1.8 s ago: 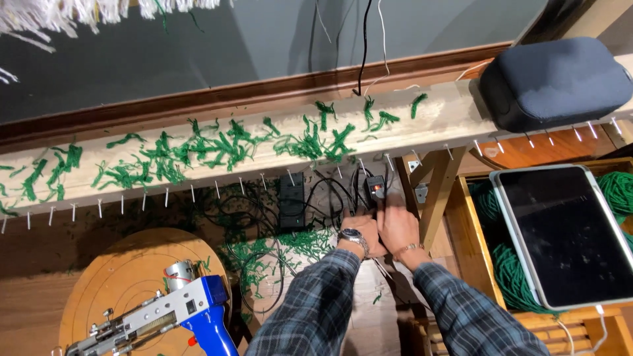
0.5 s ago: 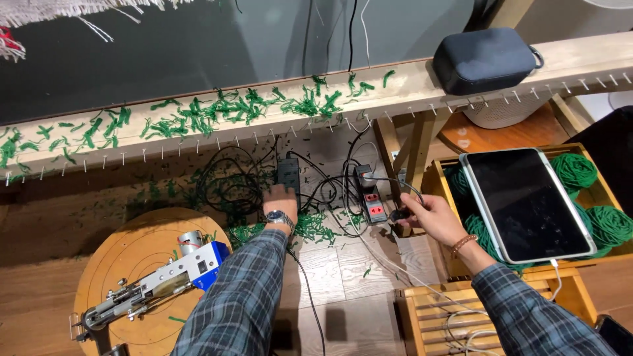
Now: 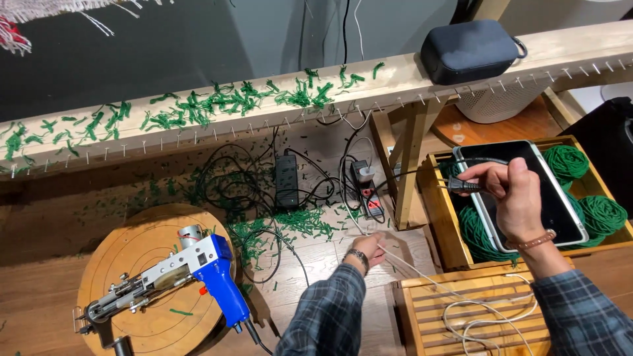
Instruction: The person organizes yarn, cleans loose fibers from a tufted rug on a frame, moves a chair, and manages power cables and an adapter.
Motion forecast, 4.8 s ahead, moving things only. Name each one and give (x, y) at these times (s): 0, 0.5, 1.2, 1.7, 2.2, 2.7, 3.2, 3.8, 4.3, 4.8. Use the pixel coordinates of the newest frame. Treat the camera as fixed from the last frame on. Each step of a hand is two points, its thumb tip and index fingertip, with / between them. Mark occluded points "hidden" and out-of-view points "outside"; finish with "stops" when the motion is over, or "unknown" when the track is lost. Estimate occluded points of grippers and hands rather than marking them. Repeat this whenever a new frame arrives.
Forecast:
black power adapter with cords: (286, 182) (285, 183) (283, 184) (277, 191) (276, 192) (278, 187) (272, 189) (279, 186) (269, 186) (276, 186)
round wooden stool: (156, 282) (156, 282) (156, 282) (165, 273) (166, 273) (154, 276) (78, 303) (26, 315) stops
blue and silver tufting gun: (178, 269) (178, 269) (178, 269) (173, 273) (174, 271) (162, 272) (79, 294) (27, 301) stops
white charging cable: (405, 265) (384, 254) (413, 226) (389, 236) (366, 245) stops
left hand: (378, 235)/(377, 235) (354, 230)/(336, 222) (378, 248)/(381, 240) (279, 260)/(277, 255) (264, 278)/(252, 274) (246, 280)/(243, 277) (177, 297)/(176, 295) (155, 296)/(148, 294) (212, 241)/(205, 252) (216, 237)/(214, 244)
right hand: (515, 158)/(501, 199) (423, 210)/(418, 231) (404, 224)/(404, 235) (332, 235)/(337, 226) (320, 266)/(325, 261) (333, 253)/(338, 250) (290, 263)/(279, 248) (289, 272)/(283, 270) (295, 278)/(292, 274) (284, 256)/(283, 256)

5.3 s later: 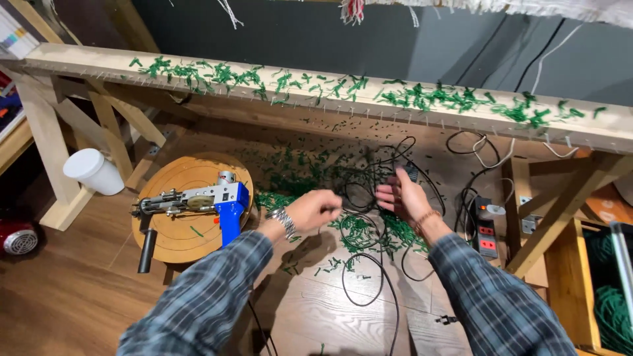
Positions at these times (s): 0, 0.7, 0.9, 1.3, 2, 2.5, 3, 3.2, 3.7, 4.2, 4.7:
black power adapter with cords: (405, 176) (410, 188) (412, 181) (404, 204) (404, 193) (402, 191) (401, 187) (400, 186) (402, 168) (400, 169) (335, 198)
left hand: (334, 217)/(336, 218) (366, 199)/(369, 198) (368, 200)/(369, 205) (355, 240)/(351, 250) (316, 271)/(300, 268) (338, 262)/(342, 250) (323, 258)/(322, 258) (284, 260)/(285, 262) (294, 238)/(290, 237) (379, 177)/(368, 177) (344, 201)/(350, 181)
right hand: (398, 168)/(385, 182) (370, 209)/(364, 214) (380, 179)/(373, 189) (406, 176)/(401, 178) (441, 220)/(447, 209) (421, 239)/(424, 236) (375, 210)/(403, 221) (380, 205)/(408, 210) (403, 189)/(412, 192) (415, 204)/(408, 185) (449, 200)/(447, 206)

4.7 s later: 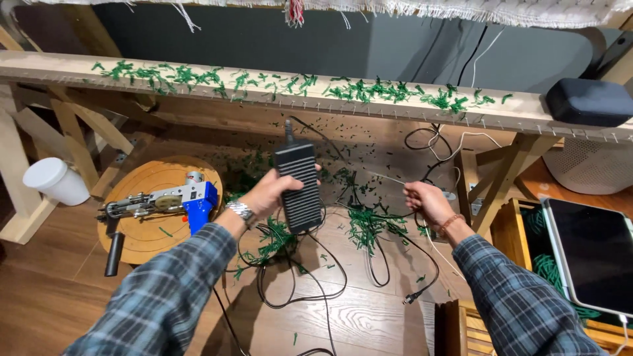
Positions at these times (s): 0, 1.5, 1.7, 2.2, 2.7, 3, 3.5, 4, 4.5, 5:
black power adapter with cords: (300, 187) (310, 213) (311, 223) (294, 176) (271, 173) (302, 216) (311, 186) (273, 172) (308, 212) (306, 198)
left hand: (306, 186)/(312, 169) (320, 189)/(325, 174) (326, 194)/(338, 201) (279, 139)/(299, 157) (281, 149)/(266, 145) (322, 194)/(317, 194) (297, 150)/(316, 164) (266, 147)/(256, 148) (318, 181)/(330, 183) (295, 161)/(322, 179)
right hand: (405, 185)/(404, 191) (336, 175)/(335, 167) (342, 165)/(354, 160) (319, 206)/(308, 209) (317, 239)/(316, 245) (346, 173)/(338, 168) (327, 188)/(323, 186) (313, 235)/(310, 233) (352, 170)/(348, 161) (332, 173)/(336, 158)

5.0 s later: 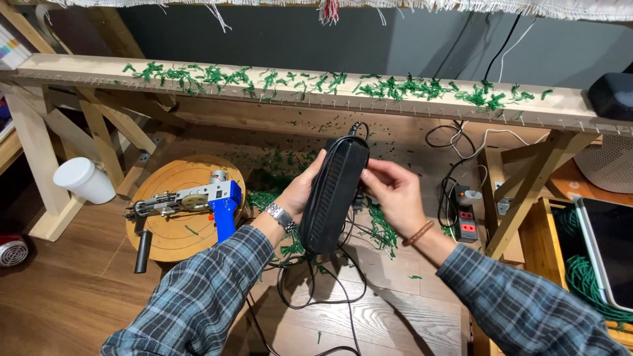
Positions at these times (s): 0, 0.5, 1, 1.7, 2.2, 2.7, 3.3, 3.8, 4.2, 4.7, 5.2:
black power adapter with cords: (334, 196) (325, 184) (322, 184) (324, 182) (324, 182) (320, 179) (334, 187) (341, 234) (330, 232) (326, 202) (333, 189)
left hand: (323, 158)/(350, 176) (314, 147)/(340, 169) (303, 140)/(328, 165) (301, 143)/(325, 161) (294, 148)/(319, 163) (295, 146)/(320, 158) (311, 147)/(337, 168) (362, 201)/(361, 208) (357, 216)/(349, 213) (328, 168)/(316, 173) (306, 153)/(317, 177)
right hand: (361, 170)/(364, 155) (342, 183)/(339, 171) (334, 199)/(337, 176) (335, 202)/(336, 179) (340, 202)/(336, 182) (341, 196)/(334, 177) (343, 263)/(340, 260) (380, 209)/(379, 208) (389, 192)/(404, 190) (347, 227)/(343, 249) (347, 258)/(359, 274)

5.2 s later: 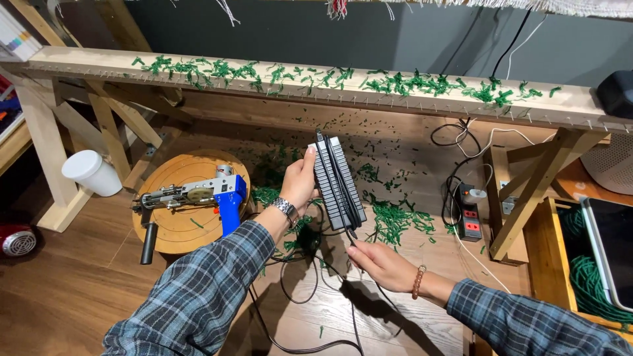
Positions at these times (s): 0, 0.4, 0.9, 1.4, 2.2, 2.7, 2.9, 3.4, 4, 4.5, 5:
black power adapter with cords: (337, 184) (343, 218) (334, 229) (336, 203) (320, 172) (334, 177) (338, 217) (329, 230) (323, 182) (301, 172) (313, 185)
left hand: (311, 147)/(321, 171) (355, 174)/(354, 198) (361, 201)/(357, 200) (350, 198)/(335, 192) (305, 141)/(298, 157) (312, 148)/(320, 168) (345, 172)/(346, 193) (352, 201)/(346, 210) (295, 150)/(300, 172) (264, 146)/(298, 153) (290, 135)/(322, 157)
right hand: (350, 253)/(361, 268) (362, 229)/(366, 232) (386, 191)/(394, 191) (391, 204)/(399, 203) (351, 235)/(354, 247) (355, 246)/(358, 251) (353, 238)/(363, 242) (370, 185)/(384, 202) (342, 223)/(336, 223) (340, 237)/(332, 235) (340, 209)/(338, 212)

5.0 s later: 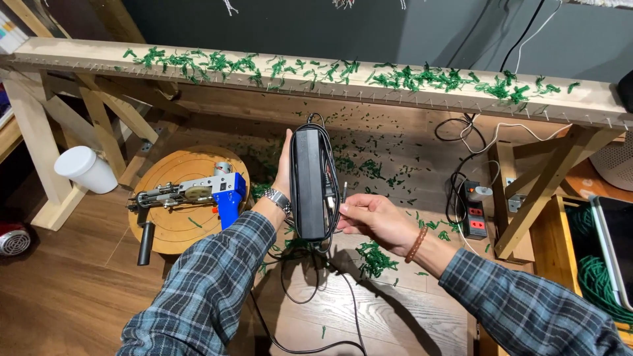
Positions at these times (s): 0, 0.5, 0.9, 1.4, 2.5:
black power adapter with cords: (313, 183) (320, 183) (317, 176) (325, 177) (344, 183)
left hand: (289, 130)/(322, 153) (293, 131)/(332, 153) (284, 137)/(313, 141) (288, 134)/(325, 147) (345, 137)/(339, 151)
right hand: (341, 208)/(338, 211) (337, 200)/(337, 197) (342, 211)/(331, 190) (344, 205)/(343, 190) (350, 203)/(366, 156)

